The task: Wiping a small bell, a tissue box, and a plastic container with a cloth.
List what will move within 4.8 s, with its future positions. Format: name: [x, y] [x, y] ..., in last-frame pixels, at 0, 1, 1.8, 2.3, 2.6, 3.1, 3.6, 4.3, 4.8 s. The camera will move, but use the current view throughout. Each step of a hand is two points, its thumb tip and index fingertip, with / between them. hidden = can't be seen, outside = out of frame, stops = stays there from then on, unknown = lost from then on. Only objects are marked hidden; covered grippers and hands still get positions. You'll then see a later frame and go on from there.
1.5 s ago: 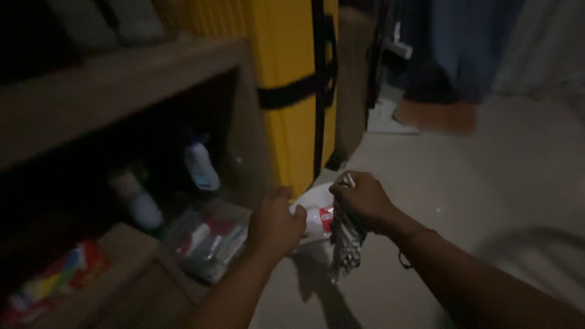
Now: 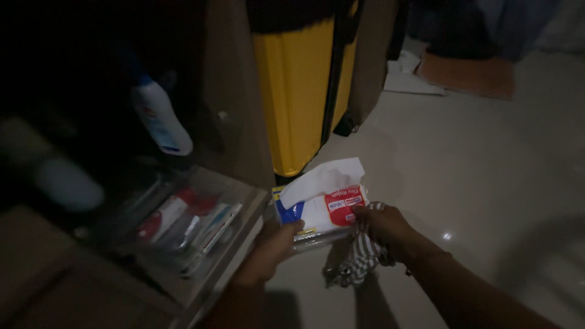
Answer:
striped cloth: [360, 254] [412, 239] [450, 125] outside outside outside outside outside outside
soft tissue pack: [320, 208] [347, 151] outside hidden hidden outside outside outside outside
clear plastic container: [322, 239] [342, 201] [273, 66] hidden hidden outside outside outside outside
left hand: [300, 223]/[295, 222] [313, 178]/[311, 189] unknown
right hand: [357, 207]/[358, 221] [418, 160]/[413, 184] outside unknown

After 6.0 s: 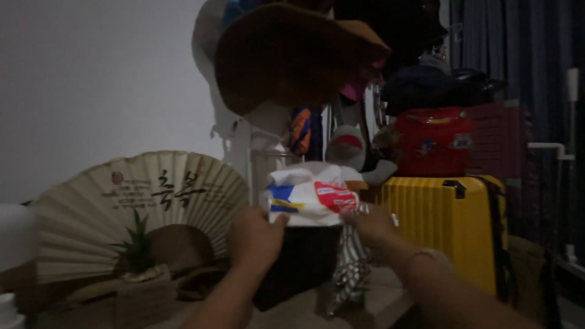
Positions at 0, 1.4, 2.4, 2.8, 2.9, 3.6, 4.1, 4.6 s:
striped cloth: [350, 263] [323, 283] [455, 310] outside outside outside outside outside
soft tissue pack: [312, 202] [285, 216] stops
clear plastic container: [410, 264] [410, 264] [403, 262] [413, 263] [418, 262] [435, 269] outside outside
left hand: [287, 218]/[270, 225] [283, 243]/[255, 231] [390, 270]/[372, 247] [408, 269]/[394, 245] [416, 271]/[400, 247] [414, 262]/[406, 256] outside outside
right hand: [343, 214]/[343, 215] [320, 246]/[324, 225] [442, 239]/[450, 250] [455, 261]/[467, 277] [452, 259]/[466, 281] [486, 272]/[494, 287] outside outside

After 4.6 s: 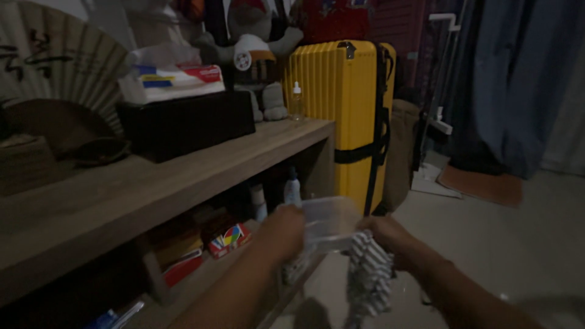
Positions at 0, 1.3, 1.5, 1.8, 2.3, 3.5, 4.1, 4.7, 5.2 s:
striped cloth: [369, 274] [331, 294] [332, 293] [341, 286] [362, 263] [322, 193] [337, 183] [326, 175] [358, 183]
clear plastic container: [327, 225] [292, 237] [294, 235] [294, 227] [297, 225] [307, 213] [311, 202] [296, 196] [301, 193]
left hand: [294, 233]/[295, 226] [217, 268]/[220, 267] [214, 269]/[217, 265] [243, 233]/[241, 242] [265, 219]/[269, 221] [276, 195]/[284, 202] [289, 186]/[279, 184] [263, 178]/[266, 182] [253, 186]/[267, 185]
right hand: [358, 229]/[354, 235] [330, 240]/[326, 248] [332, 240]/[326, 248] [337, 234]/[329, 242] [357, 220]/[353, 228] [310, 200]/[307, 178] [329, 186]/[331, 175] [322, 196]/[324, 165] [348, 169]/[331, 177]

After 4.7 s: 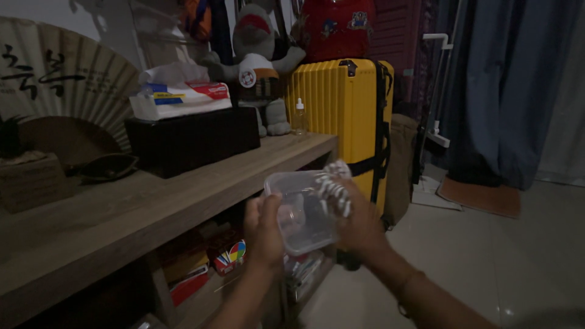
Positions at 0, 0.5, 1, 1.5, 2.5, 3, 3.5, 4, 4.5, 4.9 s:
striped cloth: [335, 189] [366, 196] [337, 185] [352, 213] [371, 159] [369, 180] [372, 192] [305, 202] [345, 187] [332, 203]
clear plastic container: [305, 210] [309, 207] [301, 205] [320, 219] [322, 195] [317, 198] [312, 206] [319, 225] [327, 225] [321, 244]
left hand: [275, 193]/[276, 196] [263, 200]/[275, 200] [292, 213]/[313, 218] [292, 225]/[308, 242] [304, 219]/[312, 218] [298, 212]/[296, 212] [308, 221]/[284, 206] [310, 228]/[296, 202] [326, 249]/[323, 212] [319, 285]/[344, 251]
right hand: [331, 210]/[332, 180] [356, 183]/[339, 191] [337, 199]/[331, 194] [345, 201]/[331, 214] [362, 174]/[353, 177] [362, 185]/[351, 187] [370, 196]/[363, 199] [310, 214]/[305, 198] [351, 188]/[346, 202] [338, 213]/[332, 211]

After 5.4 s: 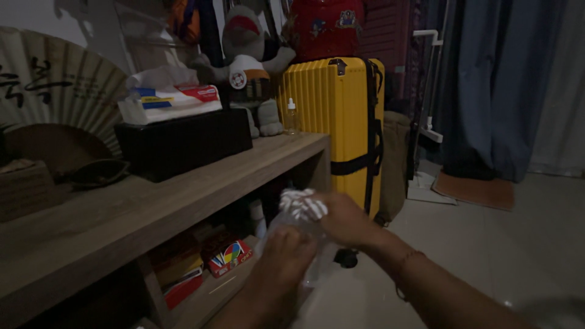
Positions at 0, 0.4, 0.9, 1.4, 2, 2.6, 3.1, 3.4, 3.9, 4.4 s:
striped cloth: [303, 205] [298, 206] [354, 195] [350, 188] [333, 217] [318, 221] [323, 222] [315, 242] [342, 217] [327, 175]
clear plastic container: [297, 242] [292, 232] [304, 225] [298, 210] [269, 189] [284, 166] [285, 168] [287, 173] [290, 185] [294, 197]
left hand: [298, 272]/[316, 242] [294, 255]/[310, 234] [297, 254]/[310, 228] [294, 237]/[274, 189] [238, 192]/[240, 192] [269, 187]/[255, 195] [288, 196]/[264, 205] [282, 196]/[259, 200] [263, 188]/[265, 200] [270, 190]/[271, 207]
right hand: [310, 212]/[296, 211] [310, 213]/[296, 210] [351, 194]/[342, 198] [349, 189]/[340, 189] [334, 198]/[321, 204] [320, 204]/[307, 211] [322, 206]/[309, 214] [315, 218]/[306, 226] [336, 196]/[325, 205] [331, 194]/[326, 177]

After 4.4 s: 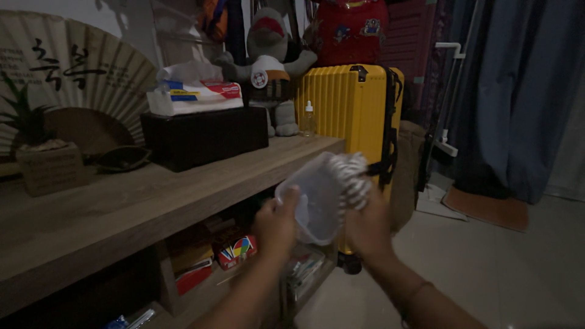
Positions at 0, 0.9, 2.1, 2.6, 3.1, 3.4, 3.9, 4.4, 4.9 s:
striped cloth: [352, 180] [322, 190] [337, 191] [329, 193] [336, 191] [308, 217] [357, 174] [341, 207] [344, 227]
clear plastic container: [315, 198] [319, 207] [318, 215] [329, 220] [327, 224] [336, 213] [326, 215] [330, 187] [311, 176]
left hand: [294, 189]/[292, 206] [290, 193]/[292, 216] [293, 198]/[296, 222] [297, 199]/[299, 226] [298, 201]/[300, 229] [292, 198]/[300, 217] [289, 200]/[298, 219] [283, 193]/[300, 198] [262, 178]/[277, 196]
right hand: [354, 199]/[350, 182] [336, 220]/[326, 187] [344, 219]/[332, 187] [343, 218]/[329, 188] [327, 220]/[324, 190] [320, 240]/[311, 211] [362, 188]/[356, 174] [351, 184]/[327, 185] [353, 203]/[327, 207]

